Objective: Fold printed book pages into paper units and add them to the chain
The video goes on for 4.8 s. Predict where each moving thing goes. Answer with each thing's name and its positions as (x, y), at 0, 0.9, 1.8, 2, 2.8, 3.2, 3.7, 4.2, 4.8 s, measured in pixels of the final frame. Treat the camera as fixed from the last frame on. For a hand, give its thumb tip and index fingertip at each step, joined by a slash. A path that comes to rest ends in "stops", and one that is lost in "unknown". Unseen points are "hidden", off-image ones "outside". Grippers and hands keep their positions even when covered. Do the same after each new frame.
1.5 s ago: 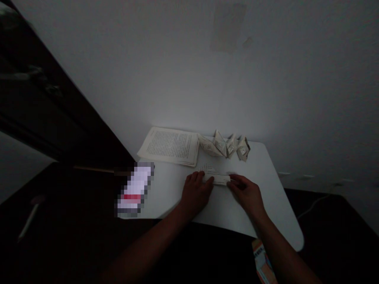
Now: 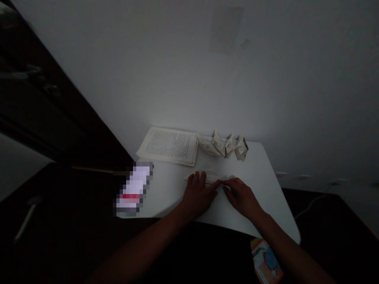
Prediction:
right hand: (227, 188)/(220, 183) (228, 184)/(230, 182) (222, 177)/(224, 175) (226, 181)/(227, 178) (223, 177)/(223, 174) (220, 174)/(220, 171) (213, 165)/(214, 165) (200, 168)/(210, 164) (209, 162)/(212, 163)

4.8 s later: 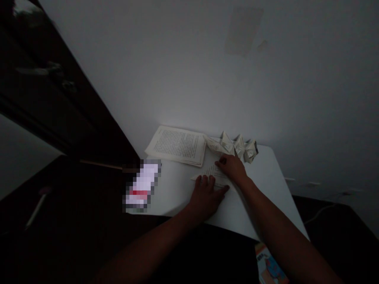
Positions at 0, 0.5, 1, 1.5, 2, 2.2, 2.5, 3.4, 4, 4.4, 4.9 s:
folded printed book page: (217, 176) (217, 176) (220, 178) (217, 177) (216, 177) (216, 177) (215, 177) (214, 180) (212, 177) (208, 176) (210, 172)
left hand: (222, 196)/(228, 186) (223, 196)/(227, 186) (214, 190)/(217, 184) (210, 190)/(210, 183) (216, 202)/(215, 185) (216, 201)/(214, 185) (215, 201)/(210, 183) (218, 195)/(218, 171) (210, 188)/(214, 172) (192, 182)/(192, 172) (203, 178)/(193, 160)
right hand: (217, 163)/(220, 164) (228, 174)/(225, 172) (228, 190)/(227, 185) (229, 191)/(226, 187) (224, 200)/(217, 186) (224, 200)/(219, 187) (223, 199)/(219, 189) (219, 185)/(215, 179) (217, 184)/(215, 171) (217, 188)/(216, 176) (217, 183)/(217, 175)

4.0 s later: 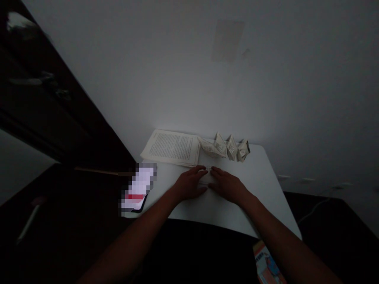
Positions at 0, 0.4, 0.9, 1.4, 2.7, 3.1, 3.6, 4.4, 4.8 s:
folded printed book page: (207, 177) (203, 177) (205, 172) (208, 171) (217, 176) (220, 182) (223, 177) (217, 167) (217, 171)
left hand: (205, 188)/(209, 173) (188, 183)/(188, 174) (197, 179)/(187, 162) (209, 178)/(205, 162) (209, 182)/(214, 167) (218, 192)/(227, 173) (217, 190)/(227, 164) (213, 178)/(207, 173) (212, 176)/(210, 177)
right hand: (212, 184)/(210, 172) (213, 188)/(211, 176) (212, 183)/(212, 176) (214, 183)/(212, 175) (220, 176)/(219, 174) (225, 177)/(221, 173) (218, 174)/(216, 175) (228, 173)/(224, 159) (225, 176)/(224, 175)

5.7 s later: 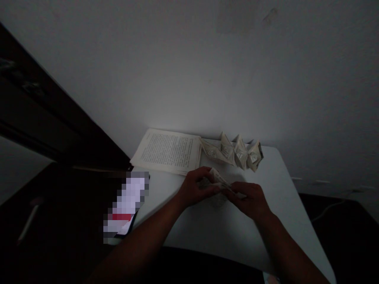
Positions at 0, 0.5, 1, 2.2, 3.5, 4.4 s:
folded printed book page: (219, 186) (220, 190) (219, 181) (215, 175) (219, 186) (241, 190)
left hand: (219, 191)/(214, 185) (216, 180)/(215, 180) (215, 178)/(208, 167) (203, 166)/(201, 168) (216, 182)/(215, 178) (216, 183)/(216, 173)
right hand: (226, 191)/(229, 197) (225, 188)/(229, 193) (224, 185)/(227, 176) (230, 187)/(233, 182) (234, 180)/(231, 179) (236, 180)/(228, 181)

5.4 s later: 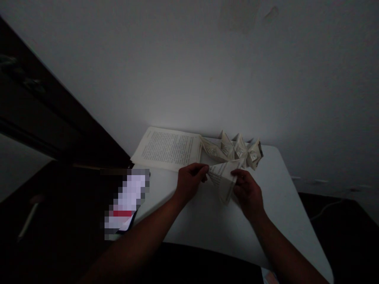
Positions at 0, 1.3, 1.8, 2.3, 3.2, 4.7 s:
folded printed book page: (224, 179) (237, 186) (219, 170) (221, 170) (217, 179) (213, 186)
left hand: (209, 168)/(208, 169) (218, 184)/(220, 179) (198, 162)/(202, 162) (199, 162)/(202, 163) (214, 186)/(211, 177) (217, 187)/(216, 181)
right hand: (233, 185)/(234, 175) (247, 194)/(253, 158) (245, 193)/(242, 175) (236, 185)/(236, 179) (229, 183)/(232, 182) (226, 183)/(226, 179)

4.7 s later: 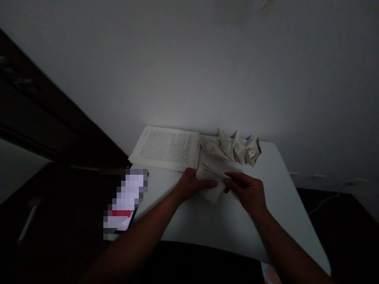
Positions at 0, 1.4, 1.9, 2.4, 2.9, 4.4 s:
folded printed book page: (211, 184) (211, 189) (214, 186) (215, 181) (214, 186) (219, 195)
left hand: (216, 185)/(215, 179) (216, 191)/(215, 184) (212, 190)/(210, 188) (211, 183)/(207, 184) (211, 187)/(206, 186) (220, 199)/(216, 189)
right hand: (225, 180)/(225, 177) (222, 184)/(221, 186) (228, 180)/(227, 182) (230, 177)/(229, 179) (228, 183)/(228, 186) (233, 198)/(232, 197)

